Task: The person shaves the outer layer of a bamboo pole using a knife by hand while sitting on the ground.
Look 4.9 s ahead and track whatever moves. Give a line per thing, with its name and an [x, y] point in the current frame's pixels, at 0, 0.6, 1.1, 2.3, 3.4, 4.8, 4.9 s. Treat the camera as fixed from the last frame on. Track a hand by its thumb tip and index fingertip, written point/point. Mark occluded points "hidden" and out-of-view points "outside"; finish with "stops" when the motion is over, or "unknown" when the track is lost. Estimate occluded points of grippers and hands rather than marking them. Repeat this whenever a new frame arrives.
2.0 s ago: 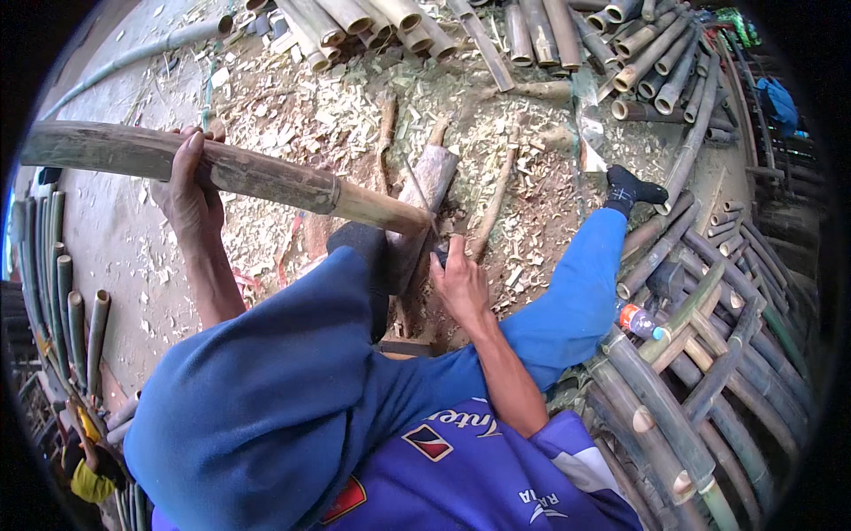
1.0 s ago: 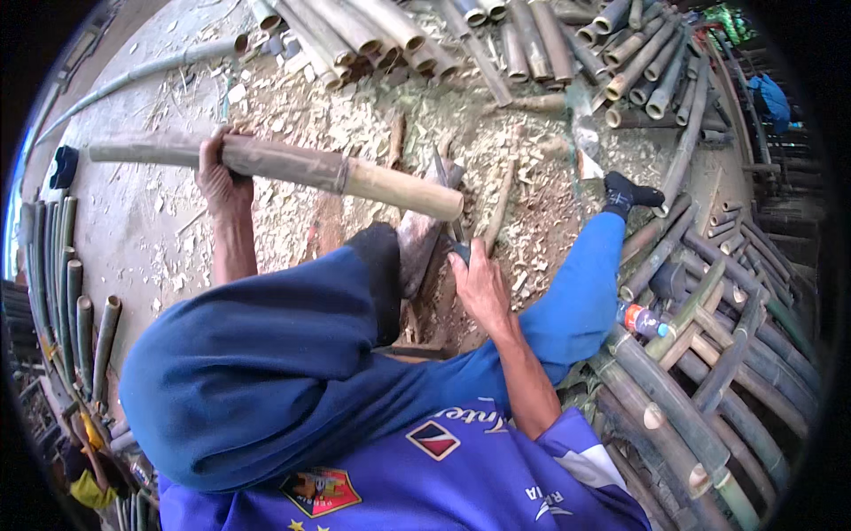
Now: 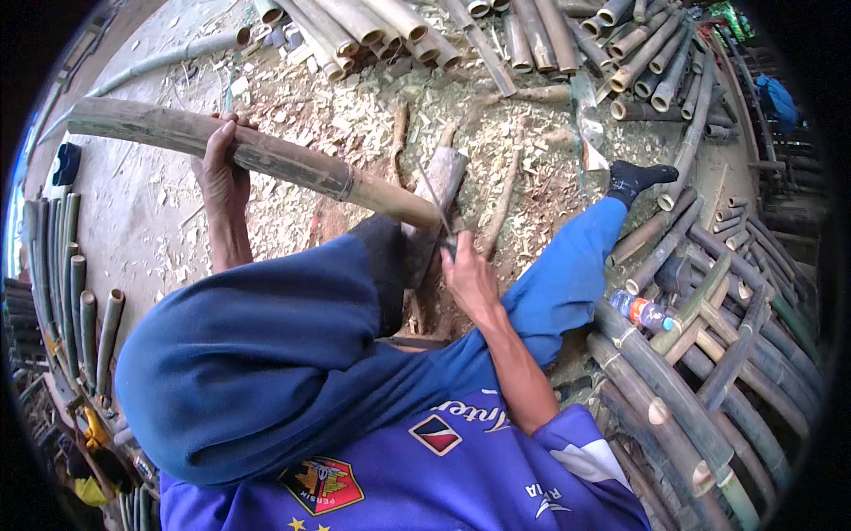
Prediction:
long knife with dark handle: [437, 210] [432, 198] [438, 180] [434, 168] [442, 191] [445, 181] [440, 171]
bamboo pole with pale shaved end: [263, 154] [254, 151] [257, 154] [248, 160] [246, 176] [276, 158] [272, 158]
left hand: [228, 126]/[219, 115] [224, 117]/[215, 116] [226, 118]/[220, 114] [216, 126]/[208, 123] [220, 171]/[208, 131] [251, 124]/[244, 127] [249, 125]/[242, 128]
right hand: [444, 249]/[460, 243] [443, 246]/[461, 242] [443, 246]/[463, 233] [439, 225]/[460, 219] [443, 238]/[459, 230] [451, 237]/[469, 233] [446, 231]/[465, 224]

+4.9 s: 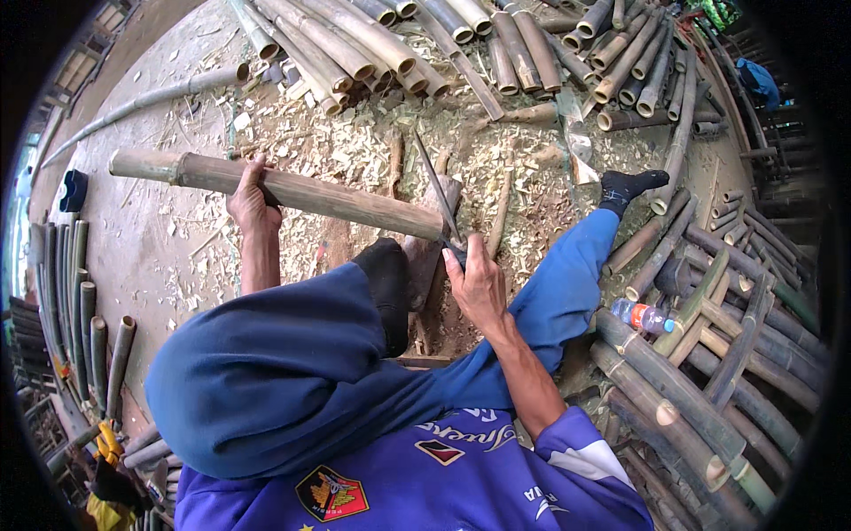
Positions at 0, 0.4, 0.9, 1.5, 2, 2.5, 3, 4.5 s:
long knife with dark handle: [440, 196] [436, 191] [462, 221] [435, 197] [435, 187] [454, 182] [459, 239] [436, 209]
bamboo pole with pale shaved end: [282, 189] [282, 182] [298, 169] [283, 181] [272, 191] [266, 187] [276, 181] [266, 187]
left hand: [259, 157]/[252, 159] [259, 151]/[256, 153] [282, 138]/[273, 141] [267, 156]/[259, 149] [241, 159]/[234, 164] [243, 163]/[235, 157] [256, 168]/[246, 146] [240, 162]/[232, 153]
right hand: [448, 253]/[466, 246] [441, 251]/[461, 232] [466, 254]/[480, 246] [444, 250]/[463, 237] [443, 255]/[462, 243] [447, 249]/[468, 236] [455, 259]/[469, 250] [448, 262]/[466, 254]

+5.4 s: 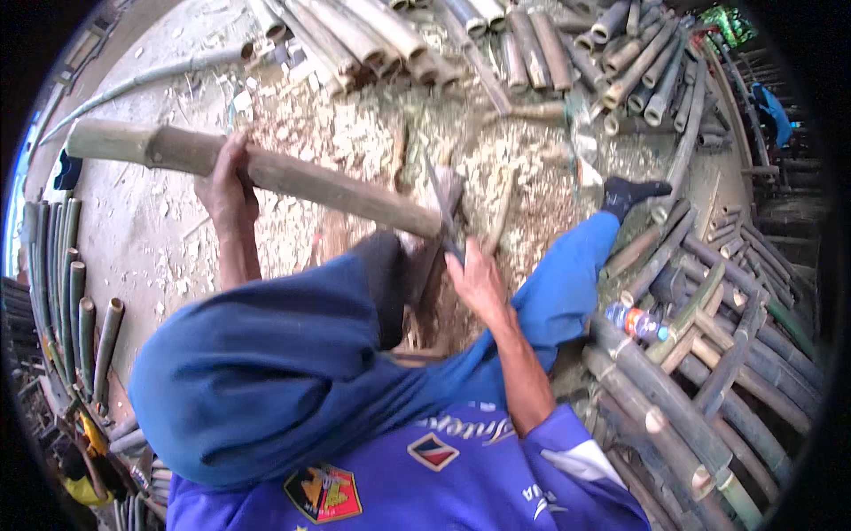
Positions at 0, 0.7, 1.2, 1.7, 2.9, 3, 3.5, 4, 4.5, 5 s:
long knife with dark handle: [440, 206] [463, 239] [448, 220] [436, 216] [444, 196] [463, 188] [473, 193] [473, 248] [417, 170] [439, 148]
bamboo pole with pale shaved end: [263, 169] [284, 167] [264, 175] [235, 175] [251, 182] [243, 155] [353, 134] [398, 161] [434, 134] [442, 140]
left hand: [239, 146]/[228, 141] [227, 133]/[208, 140] [229, 144]/[220, 140] [221, 170]/[205, 146] [236, 193]/[218, 146] [226, 140]/[211, 119] [223, 211]/[224, 210] [309, 279]/[315, 271] [392, 255]/[371, 231] [401, 266]/[385, 248]
right hand: [450, 256]/[466, 251] [450, 259]/[469, 250] [451, 262]/[469, 255] [443, 260]/[459, 252] [440, 241]/[457, 237] [455, 240]/[467, 238] [471, 251]/[494, 234] [459, 265]/[466, 253] [439, 196]/[458, 201] [455, 182]/[471, 190]

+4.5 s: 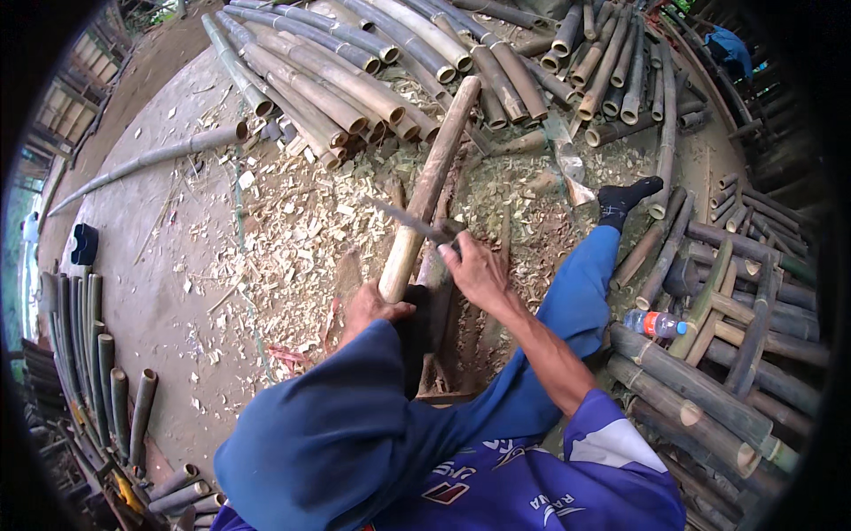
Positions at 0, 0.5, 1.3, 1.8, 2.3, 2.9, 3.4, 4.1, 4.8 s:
long knife with dark handle: [419, 227] [435, 203] [464, 202] [470, 215] [468, 229] [448, 250] [461, 226] [442, 227] [412, 258]
bamboo pole with pale shaved end: [428, 190] [436, 195] [449, 197] [448, 199] [445, 199] [439, 201] [441, 201] [433, 198] [429, 200]
left hand: [409, 309]/[387, 289] [419, 318]/[402, 303] [437, 323]/[420, 306] [432, 321]/[426, 306] [433, 325]/[420, 309] [425, 330]/[420, 310] [426, 334]/[425, 311] [398, 310]/[399, 296] [406, 329]/[408, 318]
right hand: [443, 248]/[461, 249] [455, 233]/[471, 236] [480, 232]/[493, 242] [479, 235]/[489, 245] [471, 238]/[483, 248] [455, 253]/[471, 256] [471, 241]/[480, 249] [468, 263]/[482, 267] [443, 268]/[459, 259]

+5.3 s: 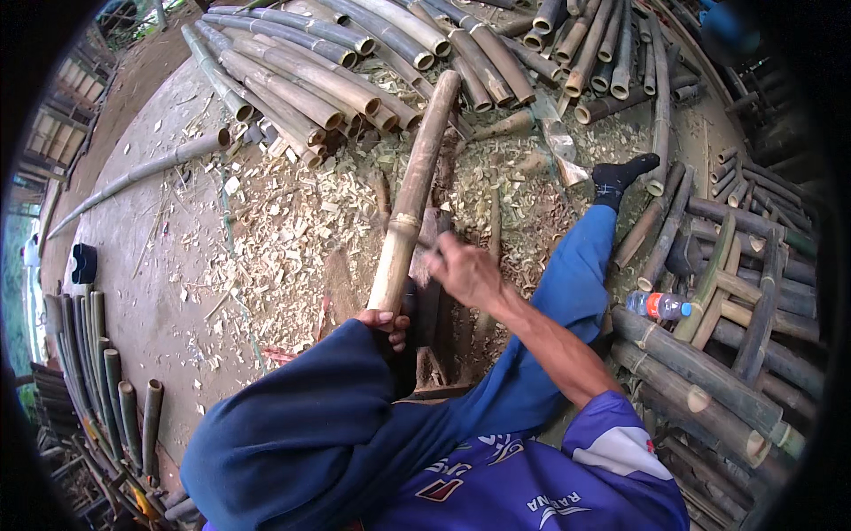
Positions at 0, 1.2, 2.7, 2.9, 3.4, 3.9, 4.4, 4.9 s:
long knife with dark handle: [415, 238] [416, 199] [375, 256] [496, 201] [481, 250] [481, 265] [477, 272] [473, 281]
bamboo pole with pale shaved end: [415, 190] [420, 188] [407, 194] [405, 184] [241, 140] [238, 130] stops
short tan bamboo pole: [315, 70] [315, 70] [315, 70] [315, 70] [315, 70] [315, 70] [316, 78] [248, 94]
left hand: [386, 315]/[402, 306] [404, 311]/[380, 296] [383, 311]/[397, 310] [376, 313]/[387, 311] [292, 162]/[290, 173] [273, 161]/[243, 165] [353, 78]/[306, 64] [269, 97]/[238, 102]
right hand: [428, 256]/[447, 258] [441, 229]/[458, 232] [419, 271]/[435, 258] [492, 224]/[491, 233] [481, 277]/[481, 286] [470, 287]/[478, 291] [465, 285]/[491, 278] [462, 283]/[486, 275]

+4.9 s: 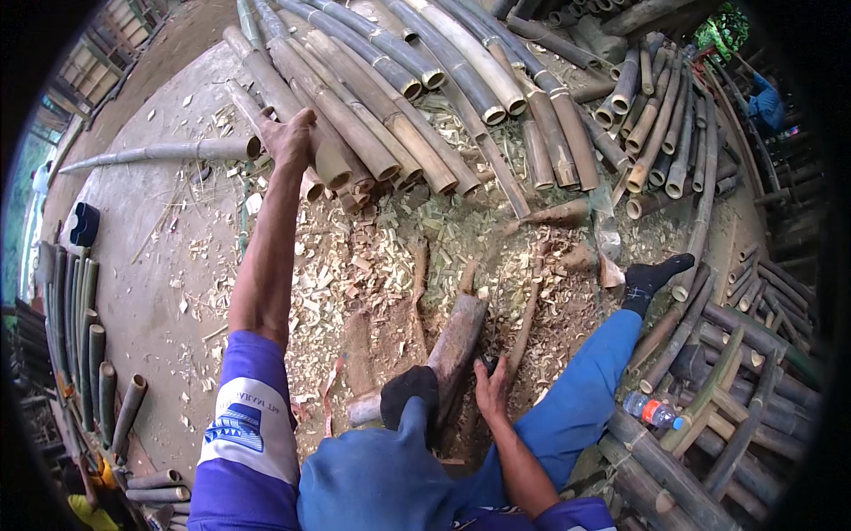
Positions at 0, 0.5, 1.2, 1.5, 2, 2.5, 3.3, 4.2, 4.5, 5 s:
long knife with dark handle: [488, 358] [492, 364] [480, 351] [509, 335] [522, 331] [477, 332] [476, 329] [475, 325] [472, 338] [485, 350]
short tan bamboo pole: [289, 108] [287, 145] stops
smooth grey-tan bamboo pole: [411, 118] [411, 118] [403, 115] [435, 123] [375, 179] [309, 284] [311, 286] [307, 272] stops
left hand: [312, 115]/[275, 111] [432, 164]/[422, 146] [475, 160]/[464, 169] [501, 185]/[502, 185] [397, 163]/[386, 162] [277, 259]/[273, 260] [288, 262]/[275, 262] [291, 260]/[279, 254] [287, 271]/[285, 259] [289, 265]/[276, 259]
right hand: [477, 362]/[500, 353] [478, 366]/[501, 358] [466, 361]/[488, 352] [492, 356]/[491, 358] [494, 371]/[500, 357] [480, 382]/[495, 364] [478, 385]/[496, 373] [484, 371]/[499, 365] [471, 381]/[488, 374] [485, 376]/[501, 370]

